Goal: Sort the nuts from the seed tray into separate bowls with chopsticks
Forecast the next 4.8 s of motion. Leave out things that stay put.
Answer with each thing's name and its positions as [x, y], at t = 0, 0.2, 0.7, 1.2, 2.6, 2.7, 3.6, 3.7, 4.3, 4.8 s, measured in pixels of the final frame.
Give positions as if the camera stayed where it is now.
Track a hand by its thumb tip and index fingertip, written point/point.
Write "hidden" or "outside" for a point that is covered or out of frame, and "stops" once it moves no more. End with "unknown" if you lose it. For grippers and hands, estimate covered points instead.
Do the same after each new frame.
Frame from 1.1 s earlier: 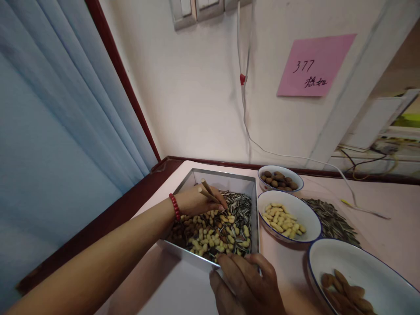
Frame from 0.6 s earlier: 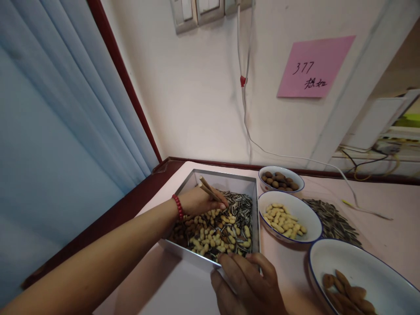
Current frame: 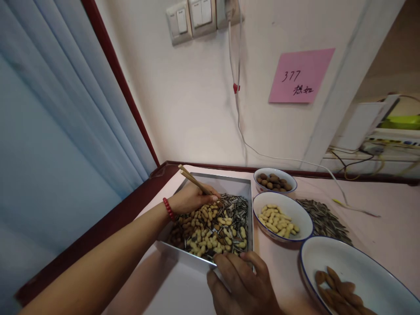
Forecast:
pair of wooden chopsticks: [199, 184] [193, 181] [192, 173] [283, 197] [206, 192] [206, 192] [236, 165] [229, 162] [212, 185] [214, 187]
brown almond: hidden hidden [233, 193] [370, 277] hidden hidden hidden hidden hidden hidden
left hand: [219, 200]/[221, 200] [218, 196]/[220, 197] [217, 182]/[217, 182] [347, 241]/[344, 238] [225, 210]/[223, 211] [226, 209]/[223, 211] [272, 180]/[269, 184] [265, 176]/[260, 180] [232, 204]/[228, 205] [235, 209]/[231, 208]
right hand: [216, 270]/[210, 274] [217, 271]/[211, 274] [214, 272]/[211, 273] [208, 274]/[210, 271] [217, 274]/[210, 273] [217, 274]/[210, 273] [214, 275]/[210, 272] [215, 275]/[210, 272] [217, 276]/[211, 273] [220, 277]/[211, 274]

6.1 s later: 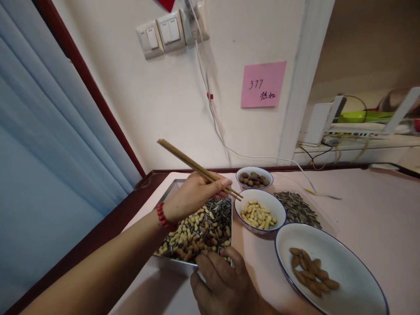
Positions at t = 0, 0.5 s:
pair of wooden chopsticks: [200, 170] [202, 240]
left hand: [232, 182]/[232, 188] [186, 226]/[190, 230]
right hand: [199, 277]/[194, 275] [201, 276]/[211, 235]

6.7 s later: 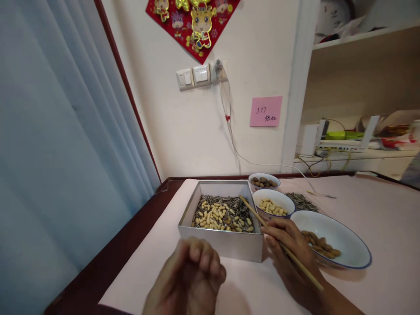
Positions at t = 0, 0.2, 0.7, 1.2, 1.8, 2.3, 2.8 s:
pair of wooden chopsticks: [279, 242] [279, 243] [278, 243] [279, 243] [267, 227] [264, 221] [261, 215]

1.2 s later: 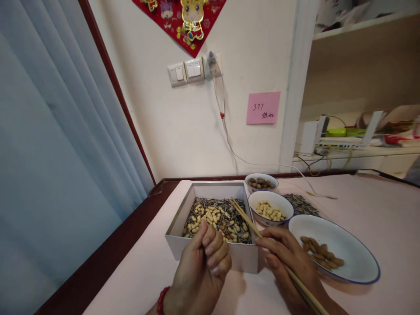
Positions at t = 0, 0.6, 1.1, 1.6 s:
pair of wooden chopsticks: [276, 257] [262, 237] [259, 230] [256, 224]
left hand: [204, 221]/[204, 245] [239, 253]/[249, 241] [246, 257]/[250, 250] [249, 264]/[251, 253]

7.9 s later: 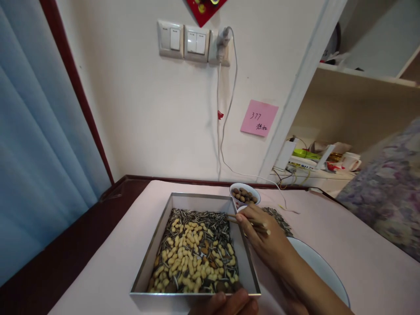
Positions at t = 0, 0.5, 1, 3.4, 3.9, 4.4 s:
pair of wooden chopsticks: [248, 223] [249, 225] [376, 240] [391, 231] [371, 221] [275, 232]
right hand: [239, 215]/[240, 227] [239, 215]/[242, 229] [369, 223]/[342, 223] [362, 211]/[332, 211] [363, 206]/[330, 205] [269, 223]/[258, 230]

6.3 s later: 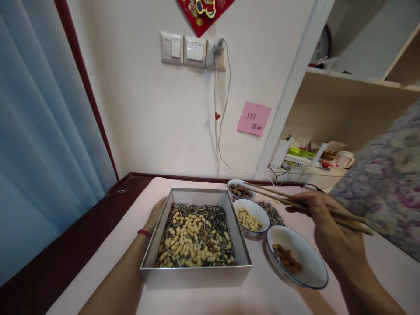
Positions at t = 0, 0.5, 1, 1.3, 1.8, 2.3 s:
pair of wooden chopsticks: [307, 207] [228, 208] [210, 209] [227, 211] [325, 217] [264, 218]
right hand: [308, 198]/[294, 198] [224, 202]/[225, 213] [204, 202]/[208, 213] [228, 205]/[227, 216] [332, 207]/[319, 210] [265, 211]/[255, 216]

